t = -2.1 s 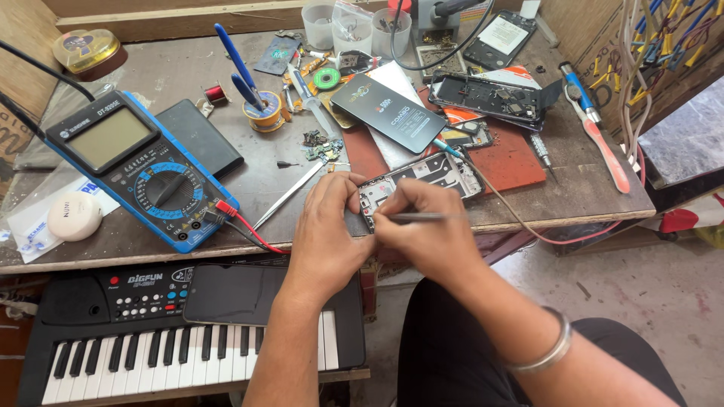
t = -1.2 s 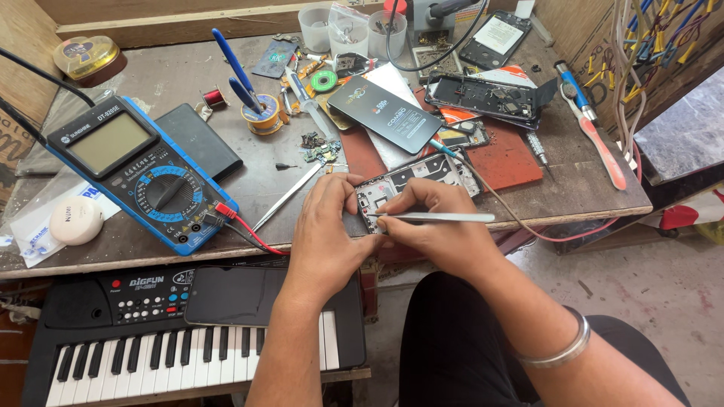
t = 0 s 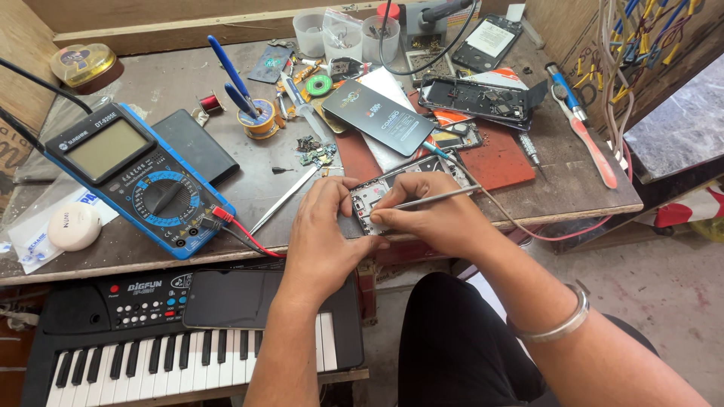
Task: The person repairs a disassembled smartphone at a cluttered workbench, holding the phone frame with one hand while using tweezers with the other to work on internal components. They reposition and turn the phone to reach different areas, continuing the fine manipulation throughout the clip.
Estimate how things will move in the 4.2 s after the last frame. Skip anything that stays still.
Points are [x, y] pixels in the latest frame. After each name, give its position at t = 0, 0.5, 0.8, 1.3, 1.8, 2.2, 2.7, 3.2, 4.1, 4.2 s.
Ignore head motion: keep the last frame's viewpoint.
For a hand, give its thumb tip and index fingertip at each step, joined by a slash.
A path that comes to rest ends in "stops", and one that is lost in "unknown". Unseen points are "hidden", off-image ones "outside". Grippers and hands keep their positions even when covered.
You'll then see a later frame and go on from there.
disassembled smartphone frame: [411, 196] [408, 195] [409, 199] [406, 196] [403, 200] [404, 201] [402, 205] [400, 208] stops
slim silver tweezer-like tool: [425, 200] [426, 199] [421, 200] [415, 205] [417, 228] [415, 225] [413, 234] [408, 236] [406, 240] [403, 244]
left hand: [388, 242]/[340, 214] [385, 245]/[338, 214] [386, 245]/[341, 217] [382, 243]/[337, 215] [380, 244]/[337, 218] [381, 245]/[338, 220] [378, 246]/[338, 223] [375, 246]/[337, 225] stops
right hand: [377, 218]/[383, 217] [379, 216]/[383, 217] [379, 220]/[382, 217] [372, 220]/[380, 215] [372, 233]/[380, 220] [373, 231]/[380, 221] [371, 235]/[381, 227] [366, 233]/[379, 226] stops

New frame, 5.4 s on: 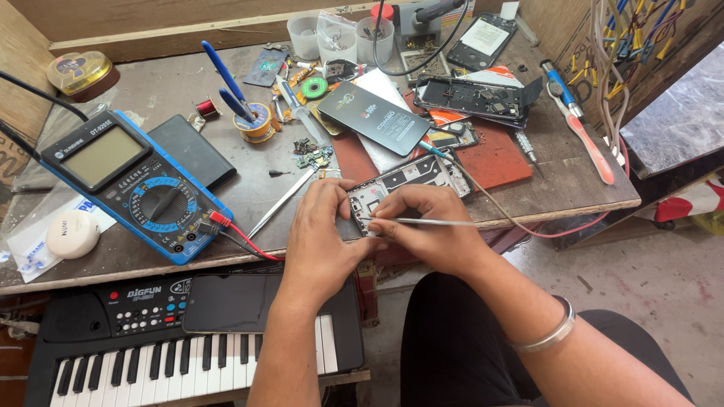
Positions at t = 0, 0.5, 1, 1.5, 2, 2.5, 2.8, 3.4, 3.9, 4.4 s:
slim silver tweezer-like tool: [421, 222] [422, 193] [422, 198] [419, 197] [412, 247] [413, 236] [413, 236] [412, 242] [410, 234] [408, 239]
left hand: [384, 241]/[339, 215] [385, 247]/[341, 214] [384, 244]/[339, 215] [384, 247]/[343, 217] [369, 237]/[339, 222] stops
right hand: [376, 227]/[385, 220] [377, 219]/[383, 216] [375, 219]/[378, 215] [376, 221]/[380, 219] [366, 236]/[382, 230] [369, 235]/[383, 227] [369, 235]/[382, 228] [367, 236]/[381, 227] [362, 229]/[374, 223] [363, 234]/[376, 226]

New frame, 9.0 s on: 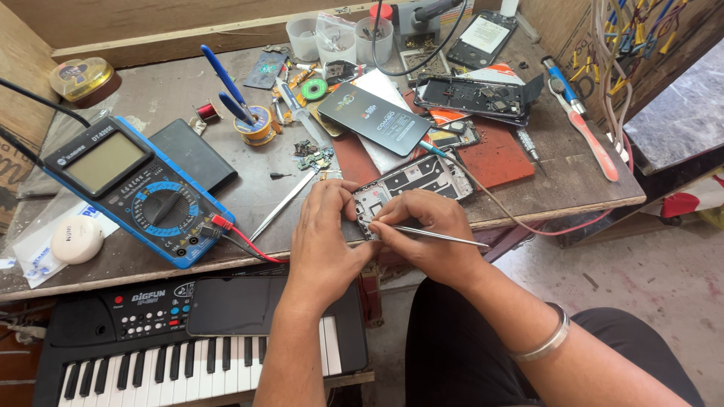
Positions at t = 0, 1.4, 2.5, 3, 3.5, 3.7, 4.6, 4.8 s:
disassembled smartphone frame: [412, 197] [415, 198] [421, 194] [428, 206] [429, 202] [430, 201] [429, 188] [428, 189]
slim silver tweezer-like tool: [430, 234] [460, 226] [497, 237] [444, 213] [432, 202] [433, 200] [423, 190] [419, 189]
left hand: [380, 234]/[346, 212] [390, 244]/[349, 207] [388, 229]/[354, 169] [387, 237]/[354, 170] [388, 230]/[350, 176] [388, 229]/[350, 177] [406, 220]/[346, 181] [404, 220]/[346, 185]
right hand: [375, 229]/[389, 224] [403, 212]/[413, 198] [431, 236]/[428, 220] [389, 211]/[389, 203] [383, 202]/[384, 203] [381, 202]/[385, 202] [380, 199]/[385, 197] [376, 198]/[383, 197]

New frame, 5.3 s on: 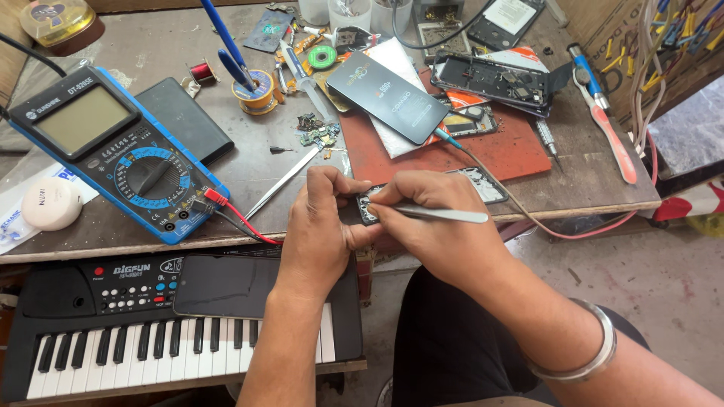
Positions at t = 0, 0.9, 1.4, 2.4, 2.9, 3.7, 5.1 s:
disassembled smartphone frame: [430, 197] [454, 216] [453, 214] [454, 222] [448, 215] [447, 229] [450, 229]
slim silver tweezer-like tool: [428, 211] [501, 243] [480, 238] [473, 234] [470, 249] [478, 255] [452, 256]
left hand: [384, 206]/[342, 185] [408, 267]/[374, 204] [410, 273]/[385, 199] [415, 269]/[383, 194] [409, 258]/[377, 196] [412, 272]/[378, 208] [411, 271]/[382, 214]
right hand: [376, 207]/[381, 198] [429, 220]/[433, 210] [425, 233]/[426, 222] [425, 240]/[424, 230] [415, 243]/[422, 234] [420, 237]/[429, 225] [402, 238]/[415, 235]

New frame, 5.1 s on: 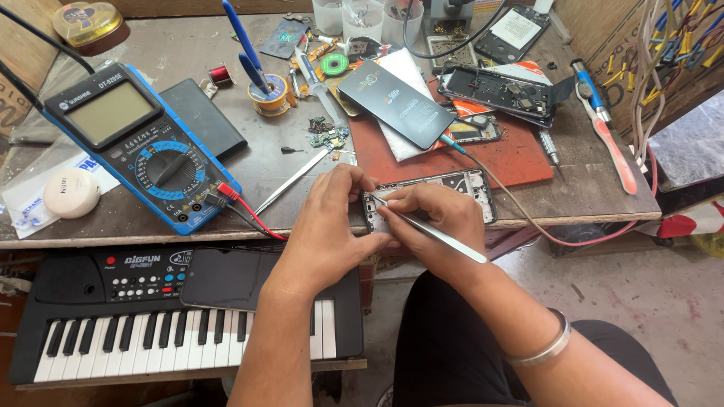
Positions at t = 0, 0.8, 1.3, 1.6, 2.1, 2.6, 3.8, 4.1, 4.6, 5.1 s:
disassembled smartphone frame: [428, 203] [429, 207] [413, 220] [348, 232] [378, 249] [378, 230] [359, 197] stops
slim silver tweezer-like tool: [430, 230] [464, 225] [589, 284] [572, 340] [549, 341] [552, 303] [511, 245] [510, 215] [489, 212] [480, 189]
left hand: [392, 241]/[366, 188] [396, 260]/[378, 191] [384, 235]/[354, 169] [313, 172]/[337, 157] [381, 162]/[424, 181] [405, 200]/[410, 175] [395, 185]/[399, 179] [384, 180]/[396, 177] stops
right hand: [385, 212]/[397, 210] [412, 207]/[420, 202] [537, 261]/[543, 248] [516, 320]/[522, 309] [488, 328]/[495, 314] [508, 295]/[501, 274] [461, 236]/[465, 214] [460, 205]/[454, 192] [439, 206]/[437, 195] [432, 197]/[439, 197]

